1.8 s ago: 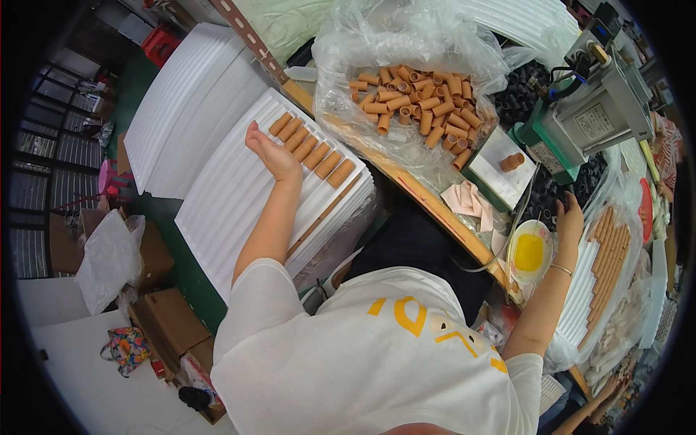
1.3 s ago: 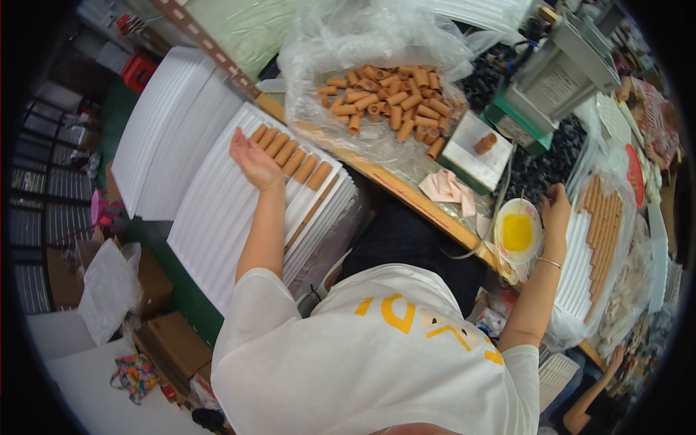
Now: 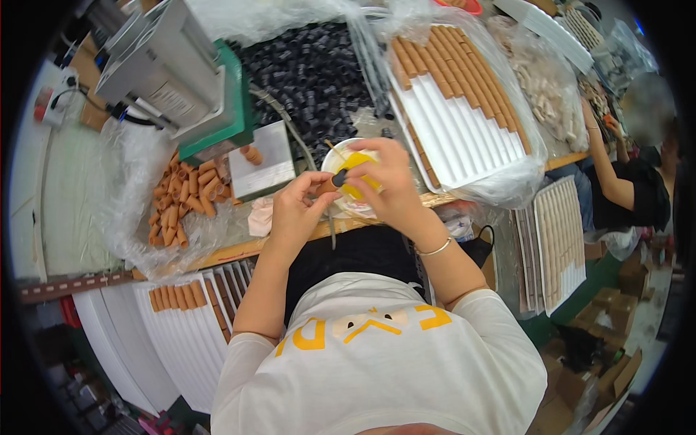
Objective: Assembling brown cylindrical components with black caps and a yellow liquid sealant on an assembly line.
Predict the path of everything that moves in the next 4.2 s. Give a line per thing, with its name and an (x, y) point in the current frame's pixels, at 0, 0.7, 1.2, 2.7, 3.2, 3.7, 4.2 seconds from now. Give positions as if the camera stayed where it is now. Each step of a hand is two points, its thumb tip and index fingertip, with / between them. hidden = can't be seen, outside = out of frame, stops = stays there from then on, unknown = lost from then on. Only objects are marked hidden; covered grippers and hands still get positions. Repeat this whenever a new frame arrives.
brown cylindrical tube: (325, 186) (304, 180) (301, 182) (282, 214) (263, 210) (245, 206) (303, 191)
brown cylindrical tube: hidden hidden hidden hidden (205, 205) (267, 196) (324, 180)
black plastic cap: (339, 178) (320, 172) (320, 175) hidden hidden hidden hidden
black plastic cap: hidden hidden hidden hidden (359, 126) (351, 165) (341, 173)
brown cylindrical base: hidden (521, 145) (356, 167) (289, 205) hidden hidden hidden
left hand: (333, 195)/(328, 179) (314, 191)/(310, 173) (304, 191)/(300, 173) (293, 214)/(276, 196) (213, 206)/(201, 202) (256, 201)/(261, 187) (314, 184)/(320, 177)
right hand: (353, 183)/(356, 177) (518, 146)/(524, 148) (365, 177)/(362, 141) (288, 214)/(293, 202) (368, 130)/(358, 122) (358, 170)/(358, 168) (349, 186)/(350, 180)

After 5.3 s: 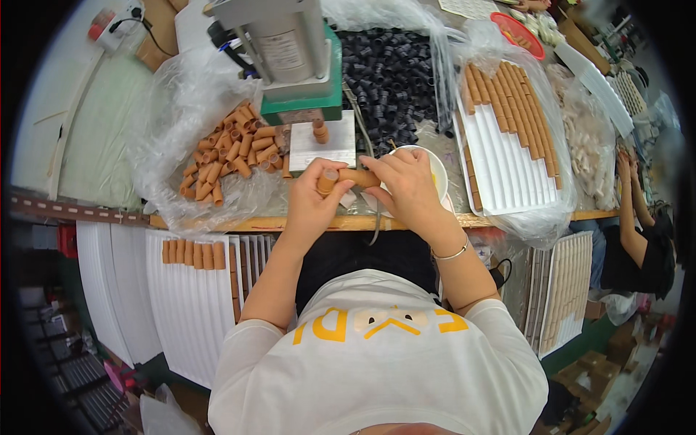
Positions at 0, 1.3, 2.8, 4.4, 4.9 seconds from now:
brown cylindrical tube: (325, 184) (328, 203) (348, 197) (316, 197) (302, 140)
brown cylindrical tube: (348, 176) hidden (363, 187) (327, 186) (315, 130)
brown cylindrical tube: hidden hidden (375, 183) (342, 186) (337, 133)
brown cylindrical base: hidden hidden hidden (358, 183) (337, 127)
left hand: (346, 180)/(341, 165) (338, 204)/(329, 177) (372, 196)/(364, 181) (338, 194)/(331, 179) (319, 140)/(306, 123)
right hand: (373, 190)/(367, 162) (349, 194)/(353, 182) (423, 174)/(424, 174) (365, 194)/(359, 174) (331, 144)/(342, 124)

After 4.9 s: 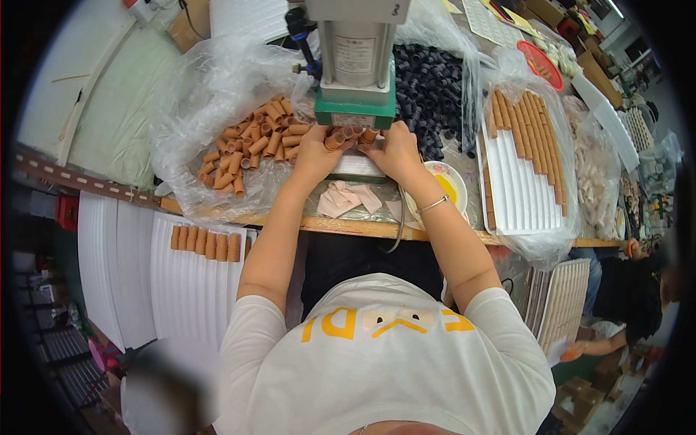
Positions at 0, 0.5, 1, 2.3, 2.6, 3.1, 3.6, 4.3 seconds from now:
brown cylindrical tube: (334, 141) (309, 192) (341, 235) (169, 233) stops
brown cylindrical tube: (348, 134) (324, 181) (348, 219) (162, 231) stops
brown cylindrical tube: (367, 139) (342, 182) hidden (155, 231) stops
brown cylindrical tube: hidden hidden hidden hidden hidden hidden (318, 171) (417, 190)
black plastic cap: hidden hidden hidden hidden (460, 138) (469, 162) (441, 184) (431, 190)
brown cylindrical base: (370, 134) (346, 175) hidden hidden hidden hidden hidden hidden
left hand: (351, 143)/(339, 125) (341, 195)/(326, 173) (349, 228)/(341, 211) (144, 248)/(142, 239) (144, 249)/(142, 238) (232, 177)/(222, 162) (316, 184)/(313, 164) (416, 201)/(423, 185)
right hand: (361, 149)/(374, 132) (362, 188)/(367, 157) (353, 196)/(369, 201) (455, 138)/(456, 131) (459, 140)/(460, 133) (471, 163)/(475, 163) (444, 190)/(444, 185) (507, 195)/(520, 186)

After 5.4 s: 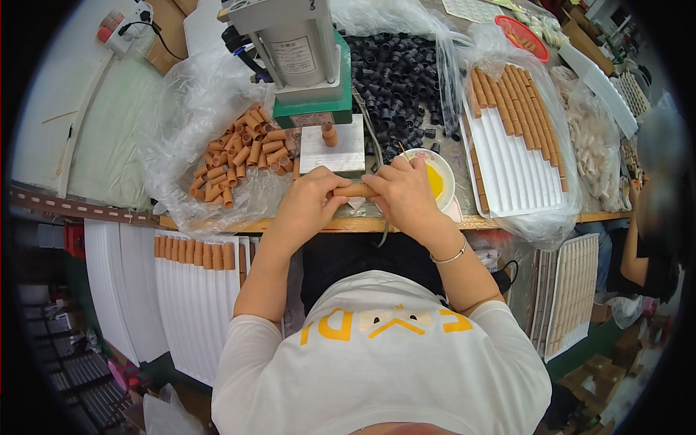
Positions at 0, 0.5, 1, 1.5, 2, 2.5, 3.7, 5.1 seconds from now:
brown cylindrical tube: (345, 190) (343, 137) (342, 201) (278, 170) (273, 185) (268, 202) (331, 191) (315, 143)
brown cylindrical tube: hidden hidden hidden hidden (228, 176) (285, 185) (352, 188) (344, 136)
black plastic cap: hidden hidden hidden hidden (431, 131) (444, 158) (361, 176) hidden
brown cylindrical base: (367, 189) (339, 133) hidden hidden hidden hidden hidden hidden
brown cylindrical base: hidden hidden hidden hidden hidden hidden (574, 189) (348, 132)
left hand: (346, 198)/(347, 181) (323, 143)/(307, 122) (339, 205)/(343, 178) (278, 179)/(274, 161) (229, 187)/(234, 172) (295, 200)/(292, 183) (344, 179)/(353, 176) (325, 142)/(312, 127)
right hand: (376, 197)/(369, 178) (340, 151)/(346, 130) (354, 196)/(352, 171) (423, 139)/(426, 132) (433, 136)/(433, 127) (445, 159)/(448, 156) (484, 154)/(498, 150) (343, 151)/(351, 134)

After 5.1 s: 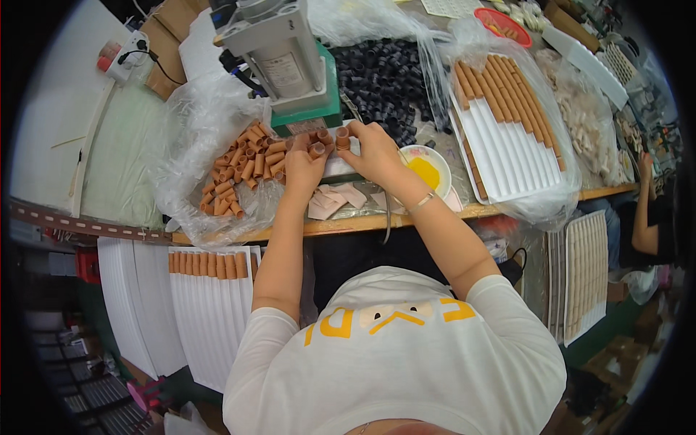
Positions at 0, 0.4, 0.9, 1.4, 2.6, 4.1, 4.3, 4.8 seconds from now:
brown cylindrical tube: (316, 151) (292, 198) (357, 219) (271, 190) (341, 214) (336, 184) (325, 182) (320, 211)
brown cylindrical tube: (343, 141) (318, 186) (360, 203) (262, 179) (341, 195) (343, 174) (326, 167) (322, 195)
brown cylindrical tube: hidden hidden hidden hidden (362, 195) (354, 169) (349, 162) (347, 184)
black plastic cap: hidden hidden hidden (445, 129) (417, 170) (378, 174) (374, 178) (364, 188)
brown cylindrical base: (343, 134) (315, 177) hidden hidden hidden hidden hidden hidden
brown cylindrical base: hidden hidden hidden hidden (559, 163) (558, 158) (555, 150) (377, 195)
left hand: (326, 149)/(312, 136) (314, 188)/(310, 168) (366, 210)/(359, 185) (281, 181)/(265, 173) (366, 204)/(347, 187) (356, 173)/(353, 164) (352, 166)/(336, 155) (348, 192)/(329, 184)
right hand: (343, 155)/(349, 138) (343, 167)/(348, 139) (361, 195)/(373, 192) (449, 142)/(441, 127) (420, 176)/(420, 172) (557, 162)/(562, 166) (556, 146)/(560, 149) (368, 205)/(372, 181)

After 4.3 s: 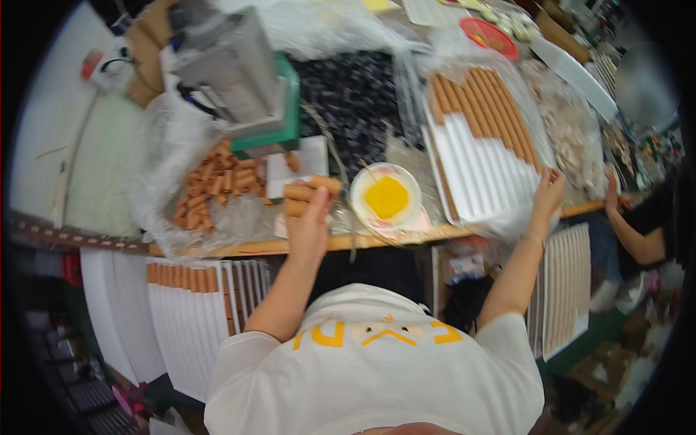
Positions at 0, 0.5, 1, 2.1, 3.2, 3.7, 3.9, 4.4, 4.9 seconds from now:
brown cylindrical tube: (296, 208) (290, 237) (289, 229) (294, 259) hidden (222, 308) stops
brown cylindrical tube: (298, 192) (292, 221) (293, 214) (291, 243) hidden (211, 305) stops
brown cylindrical tube: (324, 185) (320, 209) (320, 205) (315, 242) hidden (203, 307) stops
black plastic cap: (347, 203) (335, 215) hidden hidden hidden hidden hidden hidden hidden
brown cylindrical base: (542, 171) (343, 227) (328, 212) hidden hidden hidden hidden hidden hidden
left hand: (324, 191)/(309, 180) (320, 217)/(301, 209) (314, 210)/(298, 204) (320, 254)/(299, 237) (190, 297)/(183, 301) (192, 311)/(184, 302) (189, 310)/(183, 301) (205, 271)/(201, 269) (215, 269)/(209, 270)
right hand: (542, 168)/(547, 171) (338, 232)/(342, 209) (327, 217)/(330, 199) (313, 241)/(316, 232) (581, 274)/(576, 272) (535, 254)/(529, 254) (538, 252)/(533, 250) (312, 236)/(306, 218) (314, 223)/(313, 213)

